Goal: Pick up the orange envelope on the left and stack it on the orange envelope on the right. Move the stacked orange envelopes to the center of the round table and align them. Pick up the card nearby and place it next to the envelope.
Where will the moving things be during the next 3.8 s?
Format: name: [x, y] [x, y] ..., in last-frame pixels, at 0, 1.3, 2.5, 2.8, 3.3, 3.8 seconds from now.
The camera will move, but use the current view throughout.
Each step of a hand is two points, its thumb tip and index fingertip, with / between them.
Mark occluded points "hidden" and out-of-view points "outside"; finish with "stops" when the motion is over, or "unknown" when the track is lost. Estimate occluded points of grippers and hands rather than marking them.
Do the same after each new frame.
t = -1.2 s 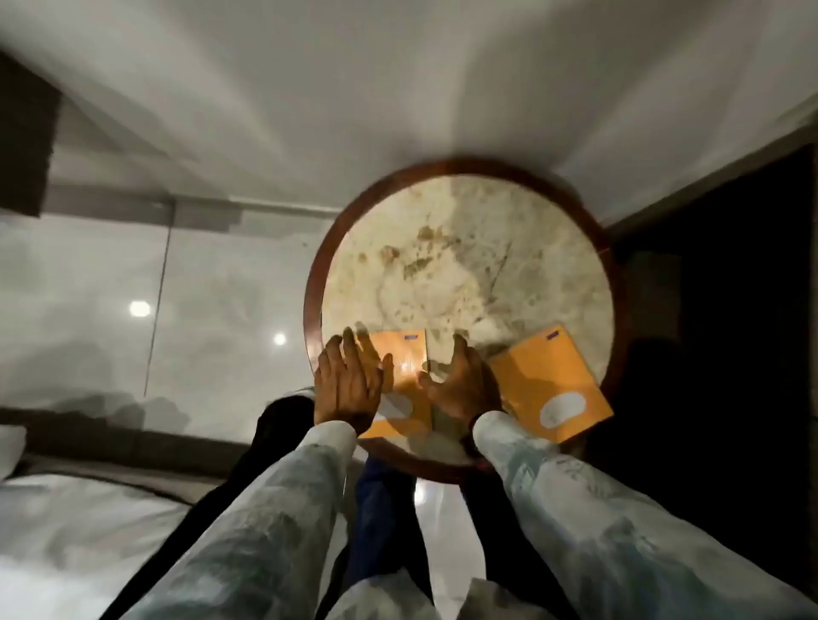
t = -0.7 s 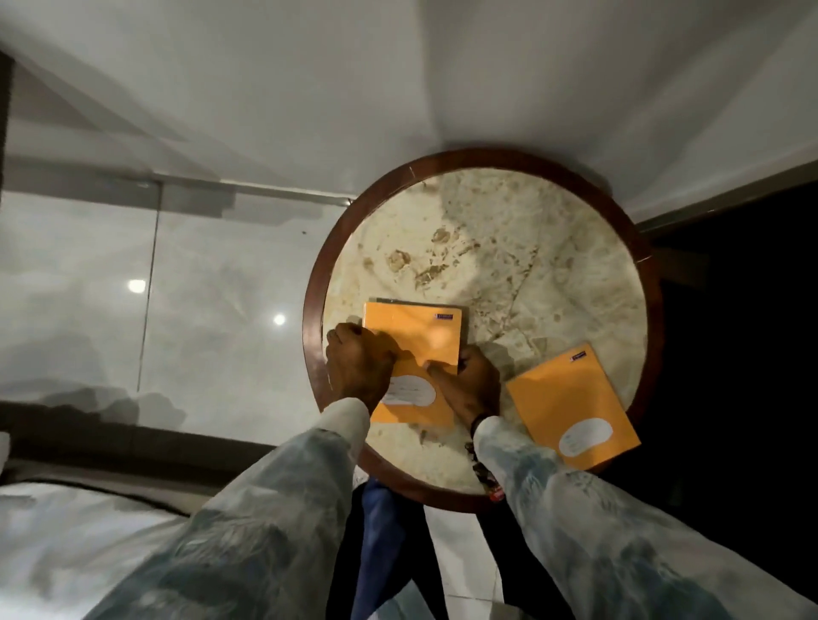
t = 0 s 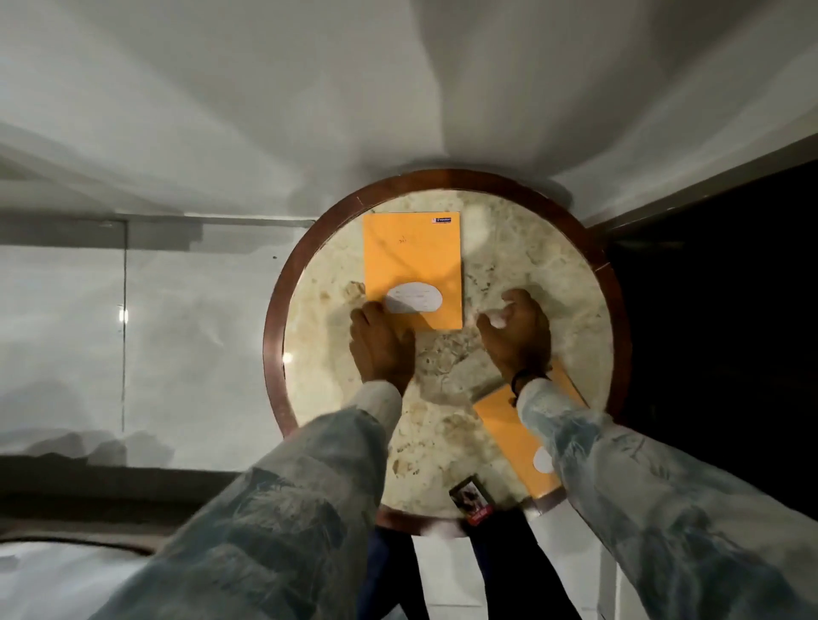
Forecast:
orange envelope with white oval label: [521, 432] [411, 272] [413, 262] stops
small black and red card pack: [472, 500] [472, 500] [472, 500] [472, 500] [471, 486] [508, 258]
left hand: [405, 328]/[380, 314] [392, 275]/[358, 267] [398, 265]/[367, 257] [429, 284]/[418, 241] [435, 297]/[424, 251] [434, 294]/[425, 249]
right hand: [480, 319]/[500, 304] [435, 301]/[460, 291] [442, 259]/[453, 273] [459, 342]/[473, 328] [469, 509]/[480, 459] [491, 272]/[523, 247]

